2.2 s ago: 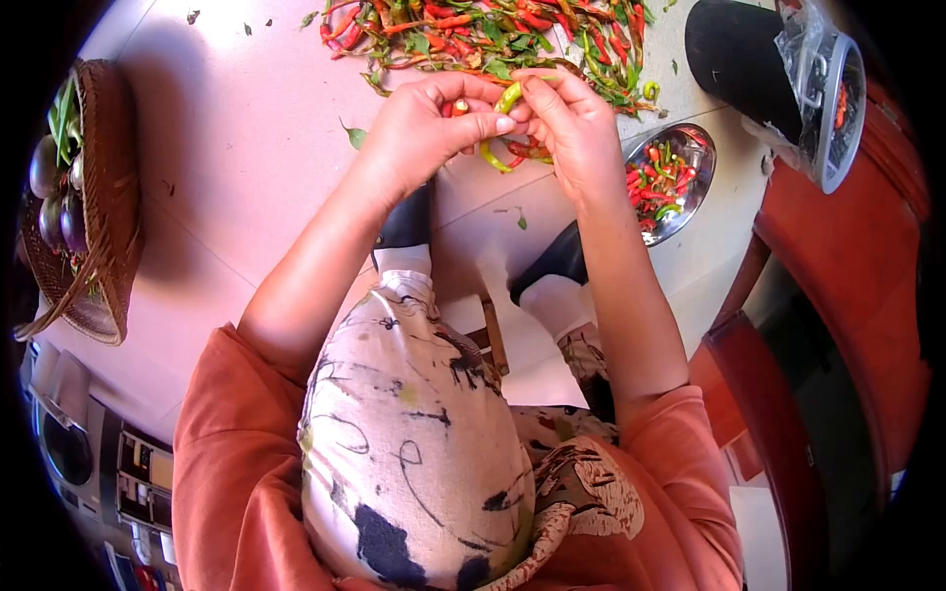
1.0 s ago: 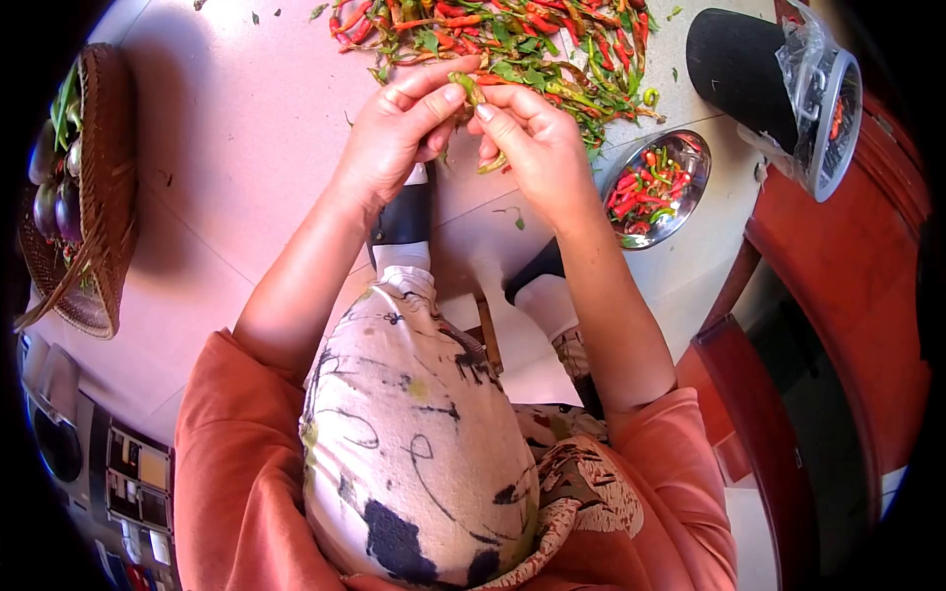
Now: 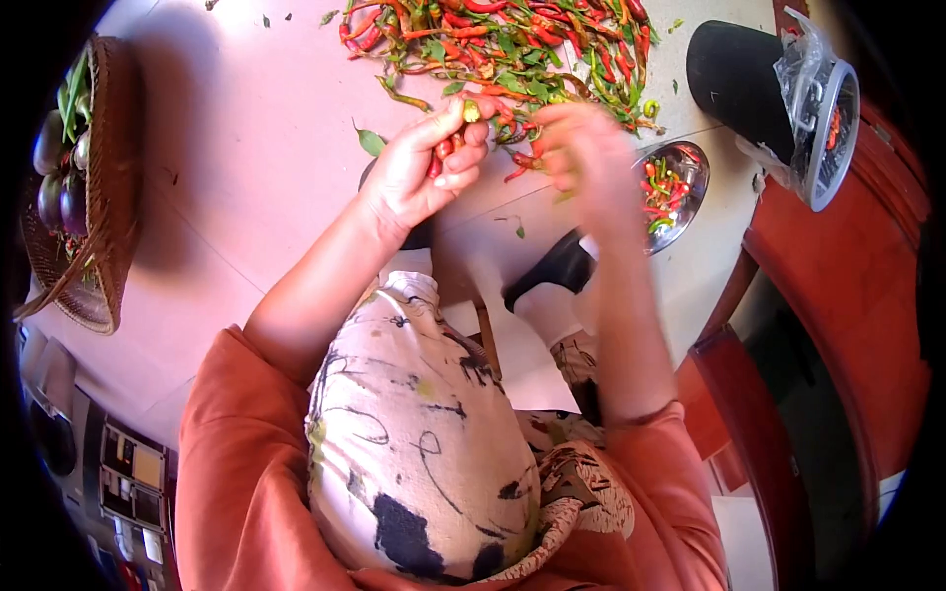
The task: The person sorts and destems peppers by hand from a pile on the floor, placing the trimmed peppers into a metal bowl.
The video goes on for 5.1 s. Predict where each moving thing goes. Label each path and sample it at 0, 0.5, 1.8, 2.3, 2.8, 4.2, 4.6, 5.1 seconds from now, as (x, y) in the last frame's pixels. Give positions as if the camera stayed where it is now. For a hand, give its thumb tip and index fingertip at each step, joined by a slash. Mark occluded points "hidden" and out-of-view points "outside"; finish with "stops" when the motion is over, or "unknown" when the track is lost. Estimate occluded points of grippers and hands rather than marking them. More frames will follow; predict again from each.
left hand: (454, 100)/(484, 108) (431, 113)/(451, 123) (463, 115)/(465, 116) (492, 95)/(492, 82) (505, 106)/(499, 112) (650, 227)/(634, 218) (555, 187)/(551, 162) (421, 77)/(417, 70)
right hand: (566, 131)/(545, 128) (748, 80)/(749, 69) (772, 109)/(780, 103) (872, 151)/(879, 151) (585, 112)/(576, 97) (625, 12)/(612, 4) outside (550, 30)/(544, 19)

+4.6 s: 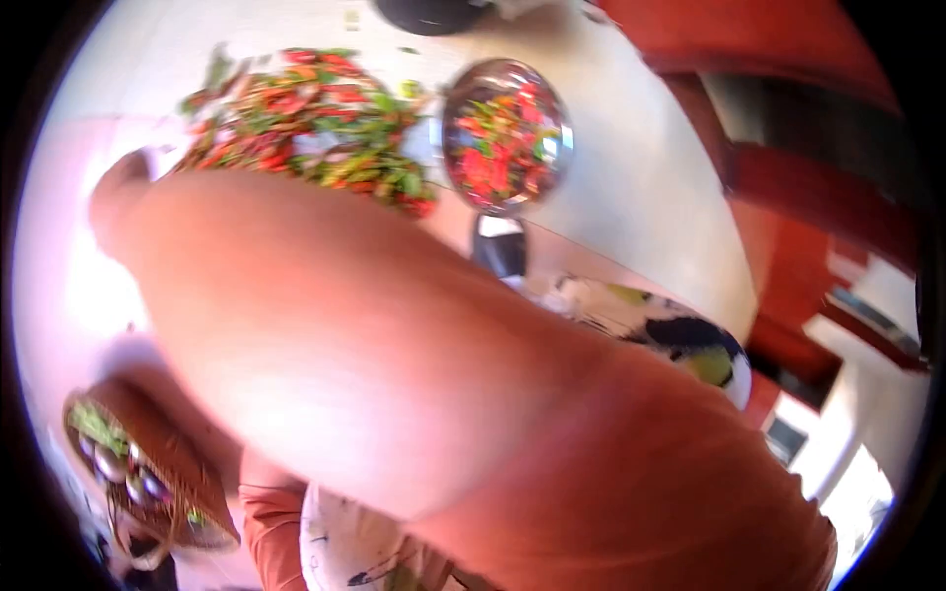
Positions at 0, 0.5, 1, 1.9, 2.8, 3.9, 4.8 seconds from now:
small red pepper with green stem: hidden hidden (212, 207) (241, 263) (273, 278) hidden hidden
thin orange-brown pepper: hidden hidden hidden hidden hidden (231, 232) (250, 246)
left hand: (364, 250)/(354, 233) (236, 278)/(234, 274) (218, 247)/(224, 237) (229, 283)/(227, 261) (279, 288)/(274, 287) (246, 280)/(256, 275) (242, 292)/(235, 279)
right hand: (149, 186)/(154, 172) (256, 172)/(251, 168) (221, 204)/(218, 195) (240, 268)/(233, 258) (267, 272)/(272, 274) (228, 230)/(226, 218) (253, 264)/(249, 258)

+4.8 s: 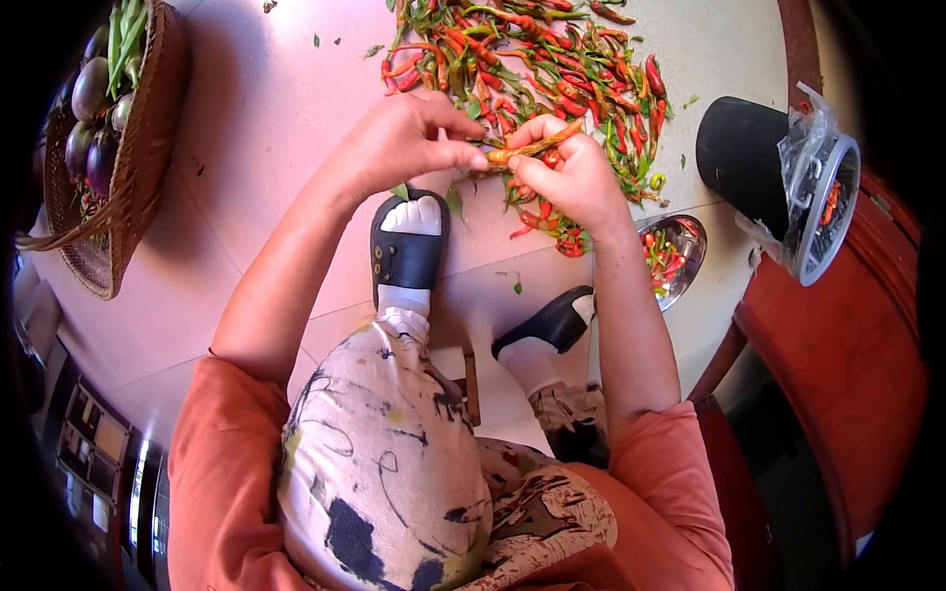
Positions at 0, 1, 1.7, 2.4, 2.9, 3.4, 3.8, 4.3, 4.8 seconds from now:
thin orange-brown pepper: (534, 146) (544, 188) (567, 207) hidden hidden hidden hidden hidden hidden
straight orange-red pepper: hidden hidden hidden hidden (524, 108) (525, 129) (516, 129) (505, 137) (506, 110)
left hand: (476, 158)/(472, 135) (477, 178)/(477, 163) (479, 178)/(487, 182) (487, 58)/(495, 49) (530, 62)/(540, 77) (537, 80)/(540, 107) (520, 100)/(526, 128) (491, 100)/(526, 114) (490, 86)/(504, 86)
right hand: (515, 158)/(513, 148) (524, 177)/(513, 163) (537, 197)/(538, 194) (798, 151)/(828, 119) (552, 39)/(539, 42) (547, 65)/(562, 69) (561, 67)/(561, 77) (620, 110)/(600, 97) (527, 132)/(503, 136)

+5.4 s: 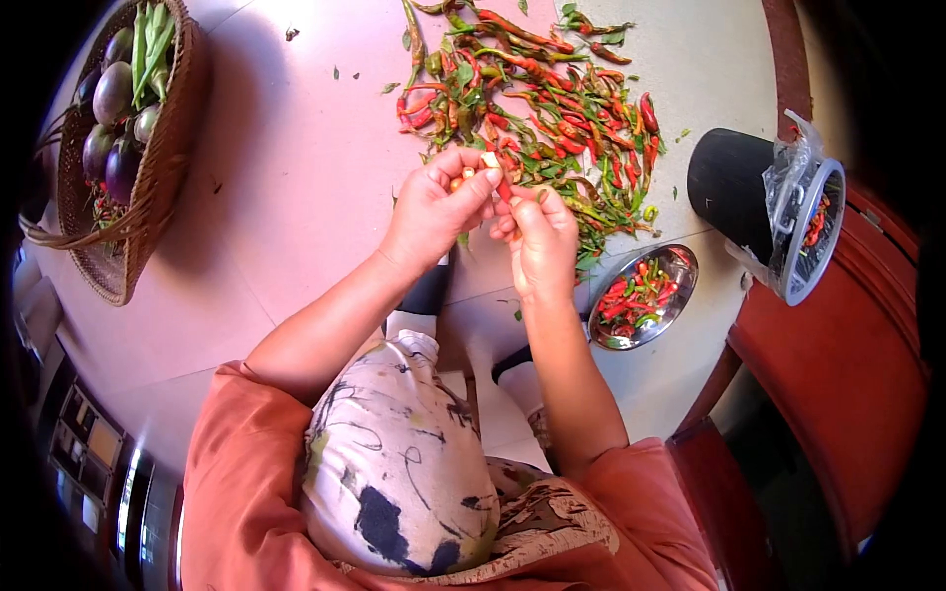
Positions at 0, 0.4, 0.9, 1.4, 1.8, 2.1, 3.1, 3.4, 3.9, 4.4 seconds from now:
straight orange-red pepper: (498, 179) (411, 143) hidden hidden hidden hidden hidden hidden hidden hidden
curved orange pepper with green stem: (429, 87) (441, 96) (456, 108) (470, 120) (429, 140) (382, 130) (394, 111) (489, 170) (571, 227) (547, 229)
left hand: (492, 167)/(498, 172) (401, 120)/(423, 123) (428, 91)/(417, 97) (420, 121)/(422, 121) (371, 142)/(372, 142) (326, 146)/(327, 138) (339, 144)/(348, 130) (417, 171)/(422, 165) (518, 224)/(512, 226) (504, 209)/(506, 207)
right hand: (518, 200)/(513, 191) (755, 218)/(757, 203) (745, 188)/(760, 162) (526, 129)/(519, 107) (592, 318)/(595, 261) (523, 382)/(524, 330) (607, 419)/(532, 410) (648, 357)/(557, 340) (611, 237)/(607, 205) (555, 231)/(525, 227)

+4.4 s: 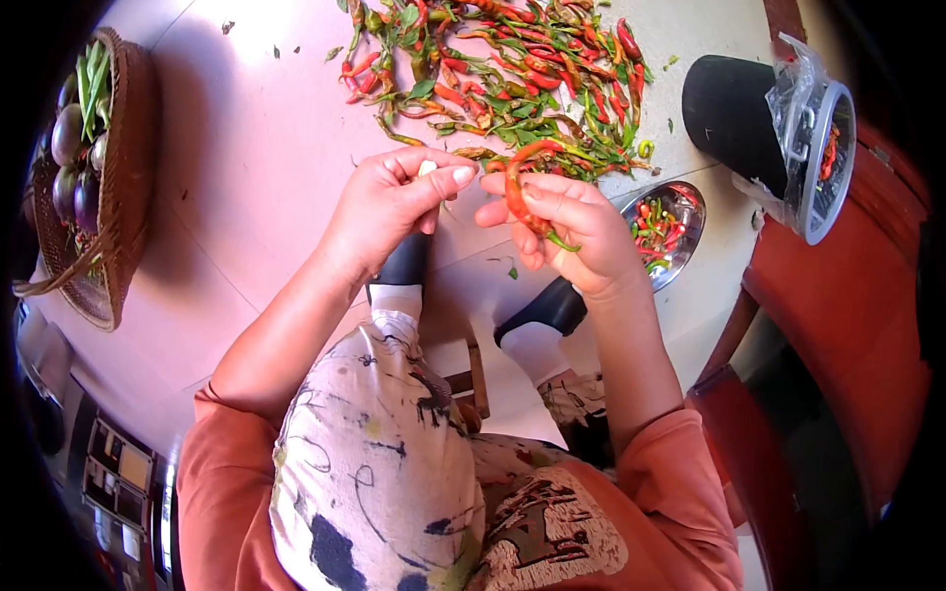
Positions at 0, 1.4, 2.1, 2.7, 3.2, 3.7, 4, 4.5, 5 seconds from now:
curved orange pepper with green stem: (516, 192) (463, 151) (459, 174) (506, 175) (519, 203) (476, 195) (465, 155) hidden hidden
left hand: (466, 174)/(471, 171) (450, 188)/(460, 173) (442, 201)/(440, 179) (410, 205)/(427, 193) (392, 197)/(425, 181) (425, 203)/(428, 179) (423, 188)/(430, 181) (414, 197)/(408, 194) (457, 183)/(451, 173)
right hand: (529, 193)/(494, 192) (466, 171)/(467, 168) (452, 187)/(457, 172) (469, 182)/(476, 170) (462, 187)/(448, 189) (443, 200)/(445, 193) (477, 171)/(465, 167) (807, 169)/(797, 165) (548, 158)/(539, 128)

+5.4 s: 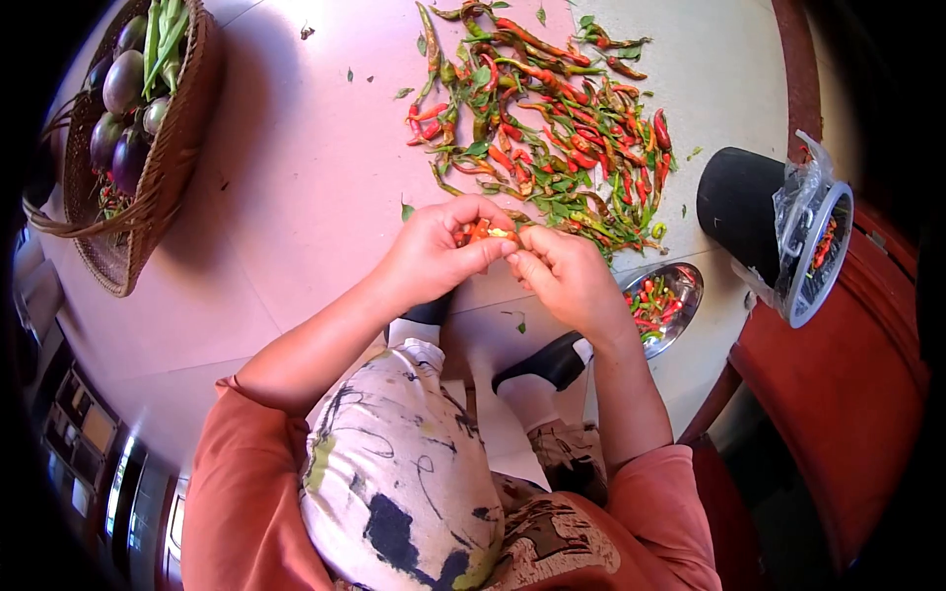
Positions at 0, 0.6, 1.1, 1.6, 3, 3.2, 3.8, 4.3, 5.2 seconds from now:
red pepper sprig with leaves: hidden (432, 117) (477, 90) (495, 153) (849, 285) (788, 268) (702, 196) (670, 188) (583, 210)
left hand: (508, 244)/(506, 235) (403, 169)/(404, 183) (414, 133)/(422, 135) (482, 141)/(490, 144) (706, 284)/(701, 294) (736, 248)/(737, 258) (690, 197)/(692, 204) (667, 189)/(674, 192) (591, 158)/(628, 177)
right hand: (514, 259)/(519, 256) (453, 114)/(446, 109) (475, 99)/(465, 103) (517, 140)/(513, 142) (853, 302)/(854, 281) (795, 285)/(787, 264) (715, 237)/(730, 238) (682, 220)/(691, 216) (847, 257)/(858, 243)

